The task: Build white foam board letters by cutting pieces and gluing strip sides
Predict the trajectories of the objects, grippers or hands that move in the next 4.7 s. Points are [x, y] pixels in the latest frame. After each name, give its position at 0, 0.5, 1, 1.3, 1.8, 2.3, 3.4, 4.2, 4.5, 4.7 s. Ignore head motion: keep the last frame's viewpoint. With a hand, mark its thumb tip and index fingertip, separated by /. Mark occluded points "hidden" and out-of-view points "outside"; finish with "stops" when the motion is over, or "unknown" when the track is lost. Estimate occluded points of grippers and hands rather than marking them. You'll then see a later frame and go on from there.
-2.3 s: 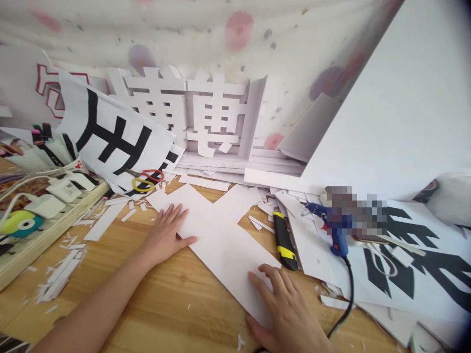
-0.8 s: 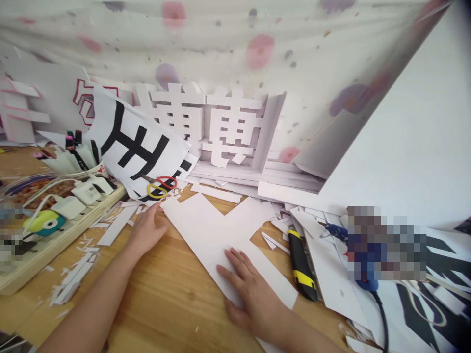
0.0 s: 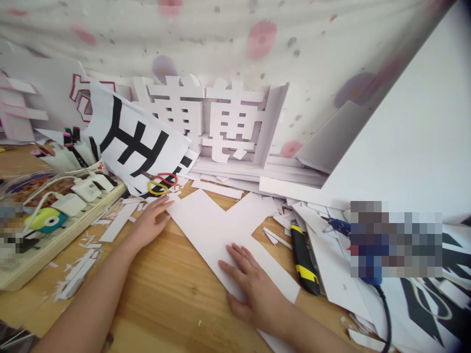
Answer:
left hand: [167, 215]/[173, 203] [171, 222]/[179, 209] [170, 222]/[176, 204] [168, 221]/[173, 203] [174, 220]/[173, 202] [200, 236]/[181, 206] [215, 251]/[190, 215] [218, 252]/[192, 215] unknown
right hand: [234, 297]/[219, 263] [234, 296]/[219, 264] [235, 297]/[219, 265] [234, 297]/[219, 265] [234, 297]/[219, 263] [235, 298]/[220, 264] [235, 303]/[225, 257] [273, 343]/[248, 290] stops

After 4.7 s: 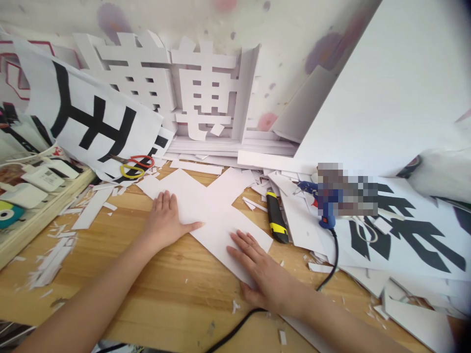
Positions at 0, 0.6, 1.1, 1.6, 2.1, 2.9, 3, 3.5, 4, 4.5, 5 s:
right hand: [250, 285]/[227, 250] [251, 286]/[226, 250] [271, 268]/[261, 259] [352, 217]/[361, 227] [342, 215]/[354, 227] [347, 226]/[361, 243] [337, 230]/[348, 248] [213, 257]/[205, 232] [205, 246]/[197, 221] [205, 247]/[199, 230] [207, 247]/[196, 231]

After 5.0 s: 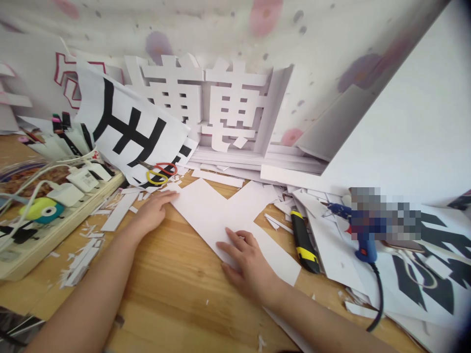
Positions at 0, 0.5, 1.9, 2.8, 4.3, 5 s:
left hand: [164, 206]/[178, 195] [165, 200]/[171, 192] [173, 202]/[172, 193] [173, 201]/[173, 193] [182, 205]/[172, 192] [191, 211]/[172, 190]
right hand: [229, 265]/[218, 246] [230, 265]/[216, 246] [229, 263]/[217, 245] [228, 262]/[215, 247] [228, 259]/[217, 248] [240, 252]/[220, 244]

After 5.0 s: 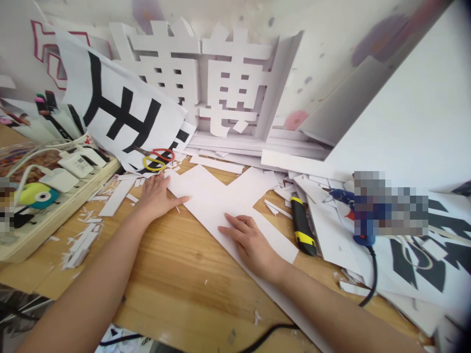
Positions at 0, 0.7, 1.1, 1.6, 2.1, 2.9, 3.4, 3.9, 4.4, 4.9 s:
right hand: [238, 236]/[218, 228] [230, 254]/[218, 230] stops

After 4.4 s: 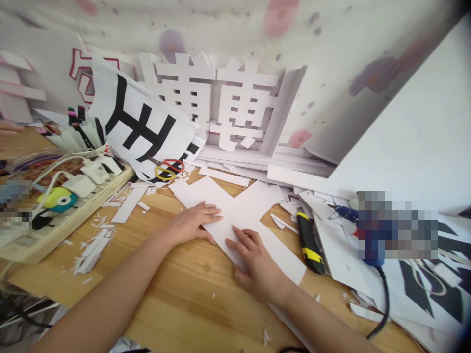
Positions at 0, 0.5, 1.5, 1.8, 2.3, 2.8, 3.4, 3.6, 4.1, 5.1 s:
left hand: [214, 243]/[223, 219] [215, 242]/[223, 218] [206, 226]/[213, 208] stops
right hand: [240, 267]/[226, 243] [240, 268]/[226, 243] [240, 268]/[226, 243] [240, 267]/[226, 244] [241, 267]/[226, 244] [240, 267]/[227, 243] [241, 266]/[224, 243] [240, 265]/[225, 243] [240, 267]/[225, 243] [257, 241]/[243, 230]

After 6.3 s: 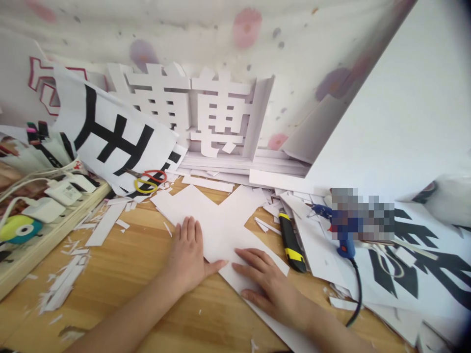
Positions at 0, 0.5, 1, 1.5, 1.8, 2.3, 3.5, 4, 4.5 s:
black and yellow utility knife: [291, 241] [291, 241] [289, 236] [288, 233] [284, 233] [207, 203] [186, 199] stops
right hand: [244, 293]/[232, 267] [268, 252]/[266, 242] [287, 242]/[286, 229] [292, 250]/[284, 230] [298, 253]/[286, 229] [218, 211]/[211, 197] [195, 205]/[188, 196] stops

